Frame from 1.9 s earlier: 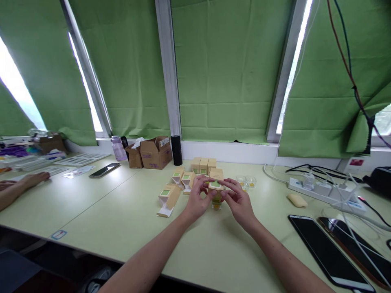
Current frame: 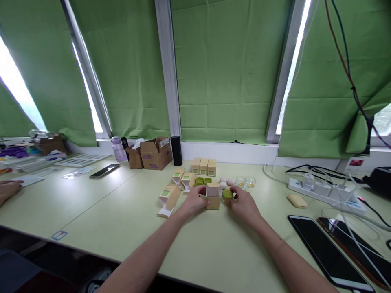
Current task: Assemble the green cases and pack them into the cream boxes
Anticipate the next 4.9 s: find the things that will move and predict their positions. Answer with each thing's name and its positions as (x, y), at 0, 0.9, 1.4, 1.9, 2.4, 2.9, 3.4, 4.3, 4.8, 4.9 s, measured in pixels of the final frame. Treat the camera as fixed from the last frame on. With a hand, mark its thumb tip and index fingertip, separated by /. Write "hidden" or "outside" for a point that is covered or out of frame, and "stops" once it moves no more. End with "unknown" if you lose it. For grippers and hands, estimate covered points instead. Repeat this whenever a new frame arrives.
cream cardboard box with green label: (213, 199) (213, 201) (217, 206) (219, 207) stops
green-lidded clear case: (227, 195) (227, 196) (234, 179) (227, 184) (221, 191) (218, 197) (217, 199) (217, 202) stops
left hand: (209, 203)/(212, 192) (209, 187)/(210, 183) (208, 196)/(214, 184) (209, 198)/(215, 184) (207, 200)/(215, 185) (207, 202)/(215, 185) (207, 202)/(214, 185) (208, 201)/(214, 185) (207, 196)/(215, 185) (208, 198)/(215, 185)
right hand: (231, 200)/(228, 191) (231, 200)/(227, 192) (235, 182)/(238, 175) (228, 187)/(228, 178) (226, 196)/(223, 184) (223, 203)/(219, 195) (223, 195)/(219, 199) (221, 198)/(216, 202) (234, 185)/(230, 186) (233, 186)/(230, 186)

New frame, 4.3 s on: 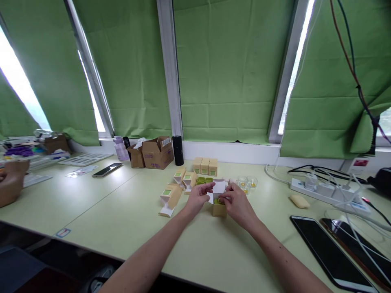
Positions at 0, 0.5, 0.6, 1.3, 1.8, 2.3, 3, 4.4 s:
left hand: (209, 200)/(216, 184) (208, 196)/(216, 184) (209, 197)/(216, 184) (218, 198)/(214, 186) (217, 198)/(214, 186) (217, 198)/(214, 186) (217, 198)/(214, 188) (214, 203)/(216, 203)
right hand: (222, 197)/(217, 201) (236, 185)/(232, 185) (235, 186)/(232, 186) (231, 194)/(230, 188) (228, 194)/(228, 188) (223, 195)/(225, 190) (222, 196)/(225, 191) (227, 203)/(225, 203)

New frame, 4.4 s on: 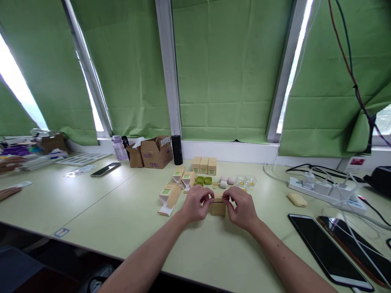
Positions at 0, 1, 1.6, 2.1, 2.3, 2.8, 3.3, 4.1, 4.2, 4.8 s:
cream cardboard box with green label: (218, 206) (218, 205) (219, 204) (219, 202) (220, 201) (219, 200) (219, 200) (222, 197) (222, 185) (223, 167)
left hand: (212, 202)/(215, 201) (210, 205)/(210, 208) (205, 198)/(212, 195) (206, 199)/(214, 189) (207, 197)/(213, 194) (209, 197)/(211, 200) (205, 194)/(207, 197) (218, 198)/(229, 186) (219, 188)/(227, 177) (221, 168)/(226, 163)
right hand: (226, 202)/(224, 202) (228, 205)/(226, 209) (230, 203)/(226, 196) (228, 208)/(225, 200) (231, 204)/(227, 197) (231, 195)/(229, 190) (231, 203)/(228, 202) stops

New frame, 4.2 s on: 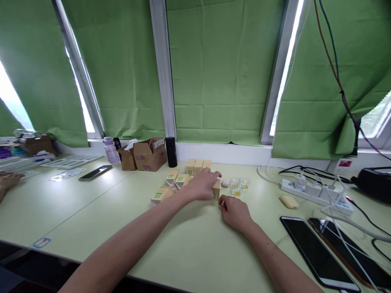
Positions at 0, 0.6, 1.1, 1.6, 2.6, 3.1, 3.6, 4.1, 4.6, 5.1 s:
cream cardboard box with green label: (216, 189) (217, 170) (217, 169) stops
green case lid: (192, 189) (192, 189) (192, 189) (192, 189) (192, 189) (192, 189) (192, 189) (192, 189) (193, 191) (209, 193)
left hand: (212, 192)/(221, 180) (215, 171)/(221, 166) (217, 175)/(221, 172) (224, 178)/(222, 174) unknown
right hand: (224, 207)/(221, 206) (223, 208)/(220, 205) (223, 208)/(220, 205) (222, 207)/(220, 205) (222, 208)/(220, 205) (223, 208)/(219, 206) (223, 209)/(219, 207) (223, 209)/(219, 207) (222, 208)/(218, 206) (219, 201)/(216, 189)

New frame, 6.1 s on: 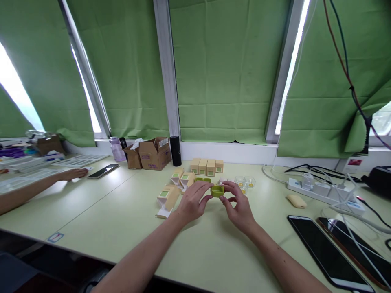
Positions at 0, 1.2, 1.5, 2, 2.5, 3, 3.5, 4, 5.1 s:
green case lid: (217, 190) (217, 191) (217, 194) (206, 183) (206, 182) (207, 184) (210, 187) (214, 190) (218, 195)
small cream pull loop: (214, 187) (214, 187) (214, 187) (214, 187) (213, 188) (214, 202) (222, 190) (226, 187) (221, 194)
left hand: (210, 196)/(215, 185) (209, 194)/(210, 193) (213, 200)/(217, 187) (205, 190)/(205, 178) (206, 190)/(204, 177) (207, 190)/(205, 177) (209, 194)/(210, 180) (212, 197)/(212, 183) (218, 204)/(218, 189)
right hand: (222, 196)/(222, 184) (218, 197)/(219, 186) (218, 196)/(217, 189) (224, 198)/(218, 195) (219, 198)/(213, 196) (220, 202)/(215, 204) (224, 190)/(222, 187) (231, 185)/(228, 190) (226, 197)/(220, 195)

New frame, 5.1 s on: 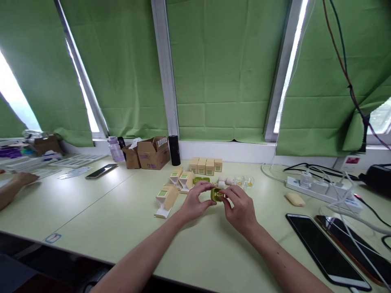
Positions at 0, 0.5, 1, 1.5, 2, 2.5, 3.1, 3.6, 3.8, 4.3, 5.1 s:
small cream pull loop: (219, 194) (220, 194) (217, 193) (215, 192) (213, 191) (213, 186) (212, 189) stops
left hand: (217, 203)/(217, 188) (218, 205)/(219, 190) (218, 205)/(219, 190) (218, 206)/(219, 191) (214, 199)/(214, 185) (211, 192)/(213, 186) (215, 192)/(213, 193) stops
right hand: (224, 196)/(219, 194) (225, 196)/(220, 198) (224, 197)/(219, 200) (222, 197)/(219, 201) (223, 199)/(219, 185) stops

